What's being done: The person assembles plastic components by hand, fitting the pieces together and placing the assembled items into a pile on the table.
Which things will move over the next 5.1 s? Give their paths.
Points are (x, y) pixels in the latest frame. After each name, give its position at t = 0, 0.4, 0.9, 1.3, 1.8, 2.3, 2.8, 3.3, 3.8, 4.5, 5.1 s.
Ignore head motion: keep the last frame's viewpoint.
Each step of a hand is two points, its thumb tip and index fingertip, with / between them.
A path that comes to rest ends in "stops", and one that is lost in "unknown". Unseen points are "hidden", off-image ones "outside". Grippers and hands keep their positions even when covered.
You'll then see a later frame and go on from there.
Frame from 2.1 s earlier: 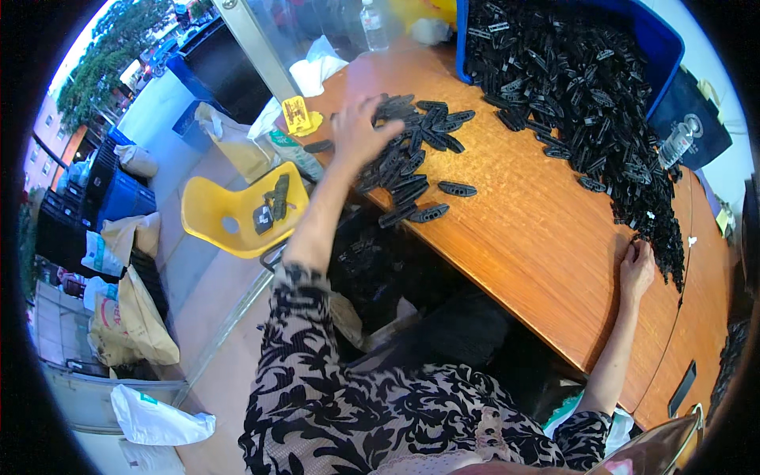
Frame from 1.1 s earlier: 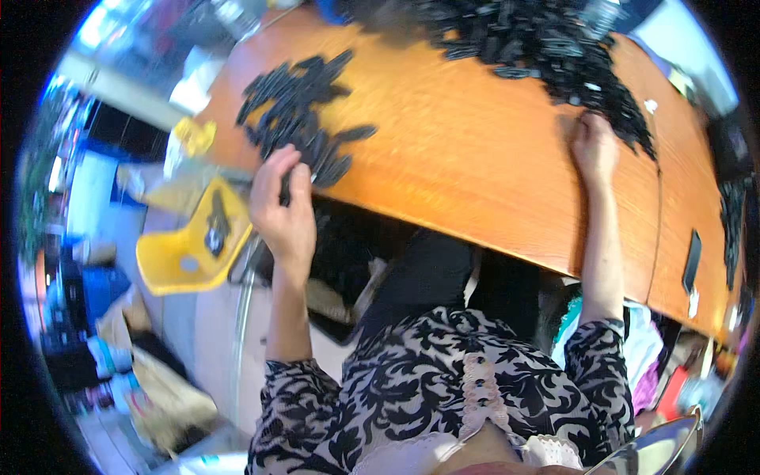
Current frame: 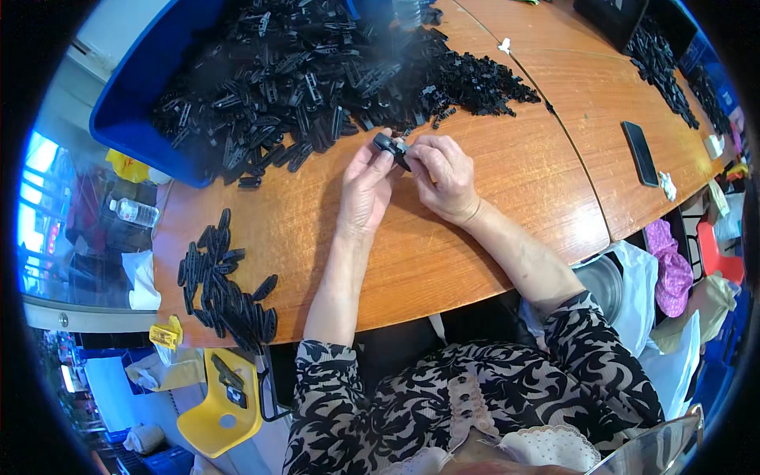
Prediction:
black oval plastic clip: (392, 150) (394, 155) (393, 182) (364, 162) hidden hidden hidden hidden (350, 168) (343, 169) (334, 169)
black oval plastic clip: hidden hidden hidden hidden hidden (333, 163) (338, 158) (351, 160) (388, 163) (377, 154) (359, 158)
left hand: (386, 151)/(387, 136) (387, 150)/(396, 135) (385, 157)/(400, 169) (367, 148)/(380, 155) (281, 149)/(269, 137) (345, 166)/(332, 160) (323, 152)/(332, 145) (337, 152)/(349, 146) (381, 163)/(386, 145) (376, 160)/(380, 145) (365, 159)/(364, 150)
right hand: (413, 158)/(415, 151) (413, 159)/(415, 150) (409, 166)/(401, 167) (422, 146)/(402, 128) (423, 153)/(414, 142) (418, 160)/(431, 148) (430, 154)/(437, 148) (419, 156)/(414, 147) (403, 166)/(401, 155) (395, 179)/(393, 170) (379, 195)/(374, 176)

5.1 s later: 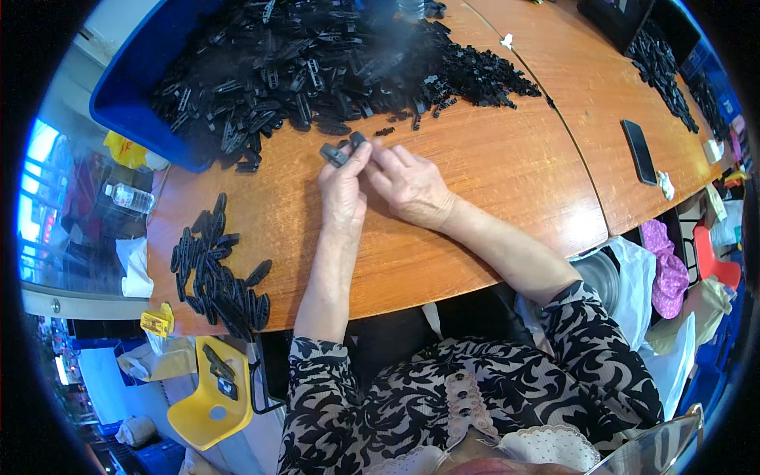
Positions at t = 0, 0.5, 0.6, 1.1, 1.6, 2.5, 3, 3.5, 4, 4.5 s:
black oval plastic clip: (334, 154) hidden hidden hidden (349, 198) (363, 194) (344, 187) (301, 227) (271, 258) (271, 258)
black oval plastic clip: (359, 144) (317, 151) (329, 156) (330, 165) (326, 161) (343, 160) (323, 158) (292, 207) (270, 245) (270, 245)
black oval plastic clip: (310, 154) (310, 154) (318, 154) (349, 157) (370, 151) (378, 149) (350, 148) (301, 200) (270, 233) (270, 233)
black oval plastic clip: (359, 164) (359, 164) (359, 164) (359, 164) (359, 164) (359, 164) (359, 164) (359, 164) (380, 162) (370, 161)
left hand: (365, 145)/(364, 137) (346, 145)/(334, 134) (344, 153)/(335, 145) (342, 165)/(336, 156) (372, 162)/(366, 139) (379, 153)/(376, 134) (340, 142)/(351, 142) (302, 204)/(281, 183) (374, 172)/(371, 157) (374, 170)/(371, 149)
right hand: (378, 181)/(374, 161) (426, 133)/(423, 124) (429, 142)/(428, 134) (424, 142)/(423, 133) (397, 156)/(399, 148) (396, 166)/(395, 157) (370, 183)/(358, 156) (435, 127)/(431, 118) (436, 137)/(431, 129) (390, 174)/(391, 164)

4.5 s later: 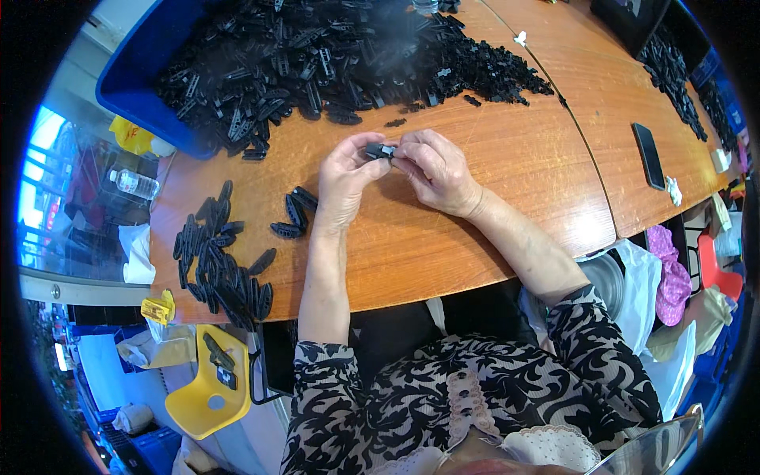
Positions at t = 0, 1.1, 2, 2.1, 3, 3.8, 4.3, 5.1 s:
black oval plastic clip: (381, 151) (390, 177) hidden hidden (366, 167) (361, 175) (358, 180) hidden
black oval plastic clip: hidden hidden (346, 116) (345, 121) (376, 141) (377, 178) (364, 153) (336, 142)
left hand: (385, 161)/(382, 138) (389, 155)/(401, 169) (342, 116)/(336, 91) (348, 127)/(341, 107) (368, 140)/(367, 128) (370, 146)/(383, 153) (363, 144)/(368, 151) (347, 148)/(334, 123)
right hand: (400, 164)/(403, 155) (409, 161)/(399, 155) (441, 123)/(443, 117) (438, 123)/(440, 120) (401, 155)/(403, 146) (401, 162)/(395, 163) (433, 124)/(420, 111) (421, 148)/(416, 139)

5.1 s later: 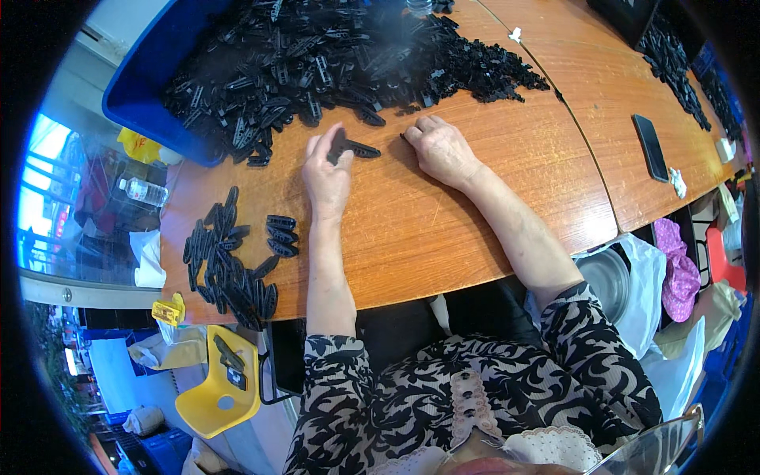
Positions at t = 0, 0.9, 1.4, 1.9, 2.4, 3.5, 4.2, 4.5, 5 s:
black oval plastic clip: hidden (365, 184) (371, 184) (358, 167) hidden hidden hidden hidden hidden
black oval plastic clip: (337, 146) (355, 147) (360, 147) (335, 151) hidden hidden hidden hidden hidden
black oval plastic clip: (362, 150) (377, 141) (382, 138) (347, 147) hidden hidden hidden hidden hidden
small black plastic insert: (404, 135) (391, 133) (388, 141) hidden hidden hidden hidden hidden hidden
left hand: (348, 151)/(335, 128) (373, 145)/(371, 132) (380, 149)/(376, 137) (353, 143)/(355, 143) (271, 252)/(257, 251) (297, 103)/(280, 109) (266, 117)/(251, 120) (288, 120)/(275, 118) (310, 180)/(311, 161)
right hand: (421, 149)/(415, 140) (408, 147)/(404, 136) (400, 156)/(396, 145) (414, 157)/(391, 134) (496, 108)/(496, 96) (455, 125)/(448, 114) (459, 120)/(451, 110) (461, 118)/(461, 110) (437, 135)/(432, 129)

